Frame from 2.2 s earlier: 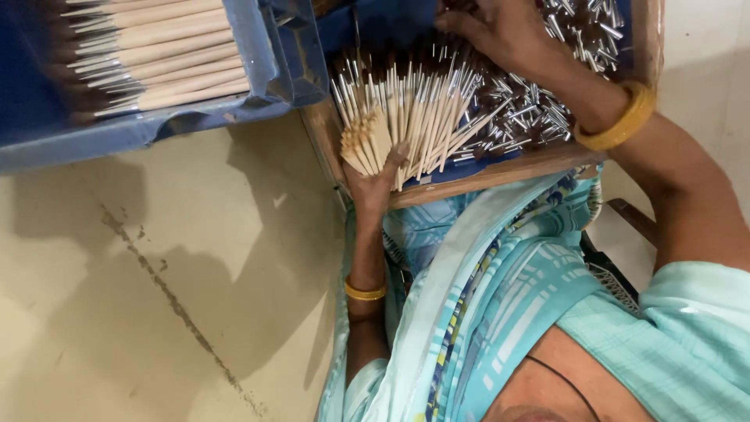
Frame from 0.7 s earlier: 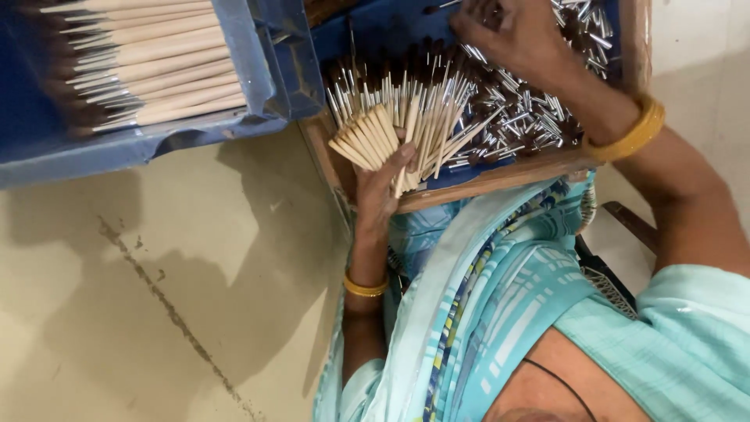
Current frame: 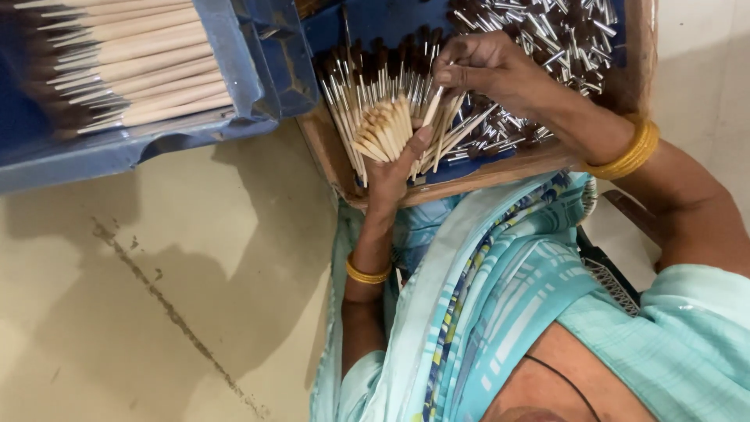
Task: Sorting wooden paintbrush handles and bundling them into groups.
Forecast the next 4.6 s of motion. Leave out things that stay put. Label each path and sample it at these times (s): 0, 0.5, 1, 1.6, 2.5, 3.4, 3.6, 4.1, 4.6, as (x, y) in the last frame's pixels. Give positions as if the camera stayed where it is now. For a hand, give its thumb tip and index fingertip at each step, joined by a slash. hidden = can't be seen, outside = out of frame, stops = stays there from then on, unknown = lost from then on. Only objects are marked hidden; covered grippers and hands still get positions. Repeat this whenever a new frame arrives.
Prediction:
bundle of wooden handles: (384, 132) (389, 138) (372, 139) (380, 128) (376, 151) (366, 144) (378, 137) (404, 142) (378, 144)
wooden paintbrush: (435, 103) (414, 86) hidden hidden hidden hidden hidden hidden hidden
wooden paintbrush: hidden hidden hidden hidden hidden hidden (428, 118) (445, 108) hidden
left hand: (422, 134)/(414, 123) (408, 132)/(395, 124) (405, 141)/(396, 129) (418, 131)/(417, 120) (403, 158)/(397, 155) (401, 149)/(392, 134) (415, 145)/(417, 131) (428, 141)/(420, 129) (409, 147)/(399, 134)
right hand: (442, 76)/(440, 80) (435, 87)/(428, 87) (461, 6)/outside (456, 54)/(453, 53) (498, 19)/(508, 42) unknown

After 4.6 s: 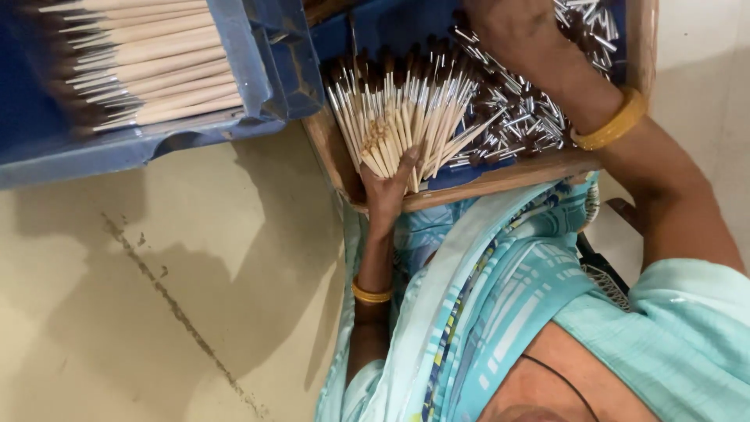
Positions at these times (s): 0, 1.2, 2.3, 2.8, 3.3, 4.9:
bundle of wooden handles: (382, 148) (383, 145) (400, 158) (383, 144) (391, 135) (401, 124)
left hand: (413, 151)/(403, 138) (416, 151)/(405, 137) (421, 161)/(412, 146) (415, 149)/(408, 141) (425, 141)/(428, 128) (435, 131)/(430, 113)
right hand: (499, 5)/(497, 9) (513, 8)/(507, 7) (469, 54)/(476, 46) (461, 34)/(466, 33) (456, 77)/(452, 78) (486, 17)/(483, 14)

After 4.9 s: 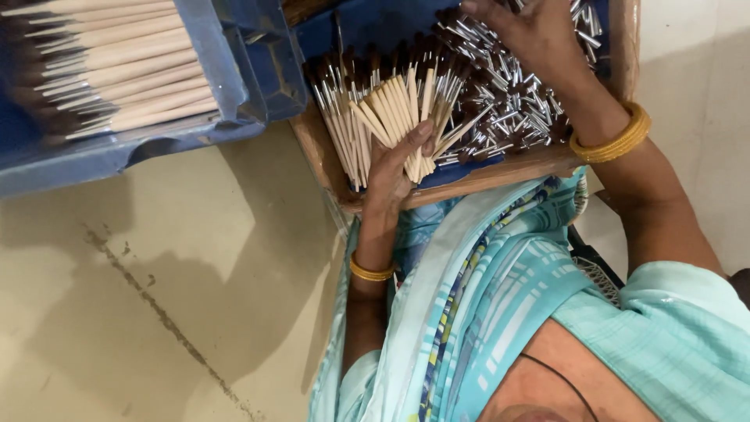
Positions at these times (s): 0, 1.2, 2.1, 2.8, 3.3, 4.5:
bundle of wooden handles: (393, 120) (394, 132) (377, 125) (368, 146) (368, 132) (373, 130)
wooden paintbrush: hidden hidden (427, 109) (446, 100) (459, 93) (459, 93)
left hand: (427, 127)/(422, 108) (411, 135)/(401, 118) (411, 131)/(418, 116) (392, 149)/(387, 140) (401, 133)/(402, 128) (405, 133)/(402, 121)
right hand: (478, 9)/(475, 5) (473, 76)/(441, 71) (448, 60)/(445, 60) (449, 38)/(463, 39) unknown

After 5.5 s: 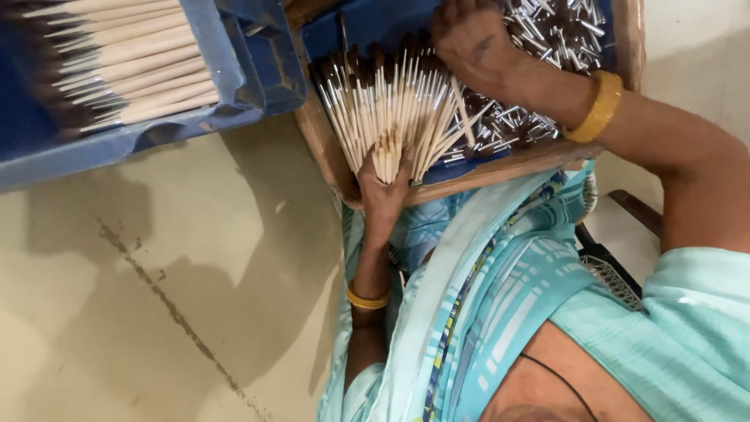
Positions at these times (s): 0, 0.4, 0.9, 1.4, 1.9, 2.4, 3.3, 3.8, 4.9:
bundle of wooden handles: (388, 155) (380, 139) (397, 118) (400, 120) (380, 128) (382, 126) (377, 144) (379, 132) (363, 131)
left hand: (409, 155)/(400, 142) (410, 142)/(409, 137) (426, 123)/(429, 103) (437, 122)/(431, 106) (402, 130)/(396, 114) (419, 130)/(422, 113) (400, 145)/(398, 135) (415, 136)/(418, 134) (394, 129)/(395, 107)
right hand: (443, 44)/(447, 34) (454, 9)/outside (475, 21)/(476, 28) (468, 51)/(467, 53) (499, 60)/(477, 46) (465, 47)/(460, 51) (463, 24)/(460, 19) (441, 64)/(437, 64) (424, 48)/(423, 38)

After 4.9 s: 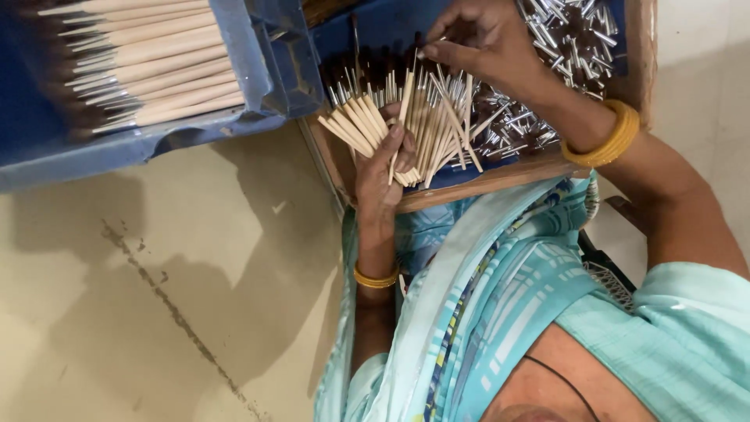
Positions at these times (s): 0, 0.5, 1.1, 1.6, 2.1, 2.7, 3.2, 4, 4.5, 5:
bundle of wooden handles: (366, 131) (374, 134) (385, 142) (372, 149) (370, 132) (410, 140) (380, 148) (394, 129) (435, 159) (373, 151)
wooden paintbrush: (404, 105) (428, 106) (436, 115) hidden hidden hidden hidden hidden hidden hidden
left hand: (397, 130)/(399, 108) (417, 134)/(418, 117) (428, 140)/(425, 125) (396, 154)/(393, 140) (403, 135)/(401, 113) (427, 137)/(427, 120) (398, 154)/(396, 145) (422, 137)/(430, 120) (429, 163)/(428, 140) (400, 151)/(393, 139)
right hand: (430, 50)/(429, 40) (452, 54)/(450, 55) (451, 78)/(452, 75) (469, 20)/(474, 20) unknown

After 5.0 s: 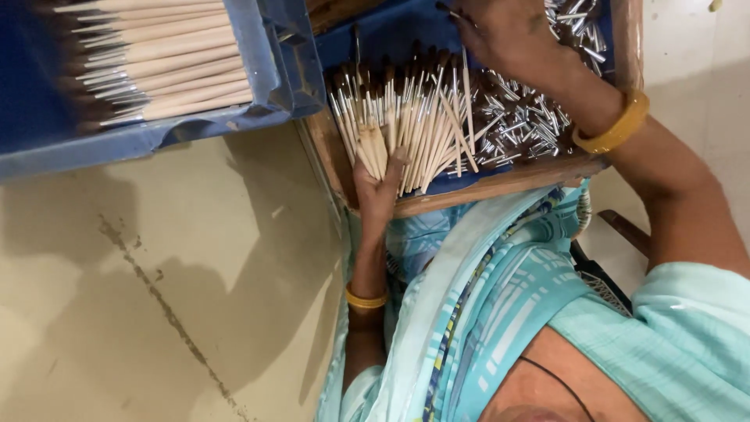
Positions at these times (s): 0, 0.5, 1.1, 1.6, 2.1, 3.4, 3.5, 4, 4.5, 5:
bundle of wooden handles: (373, 151) (388, 135) (386, 154) (382, 132) (419, 141) (416, 150) (397, 152) (370, 140) (376, 140) (376, 137)
wooden paintbrush: hidden hidden hidden (423, 118) (433, 104) hidden hidden hidden hidden hidden
brush head with metal ferrule: hidden hidden hidden hidden hidden hidden hidden (423, 59) (435, 79) (433, 89)
left hand: (400, 151)/(392, 140) (422, 138)/(427, 120) (406, 160)/(404, 150) (413, 139)/(412, 118) (418, 142)/(417, 124) (412, 151)/(410, 123) (401, 155)/(398, 131) (401, 146)/(402, 127) (409, 147)/(413, 130) (411, 143)/(413, 126)
right hand: (473, 29)/(468, 15) (455, 71)/(449, 74) (455, 33)/(475, 26) (451, 41)/(451, 35) (441, 76)/(444, 74) (430, 81)/(432, 83) (422, 70)/(426, 68) (425, 49)/(429, 47) (443, 75)/(443, 72) (434, 94)/(421, 90)

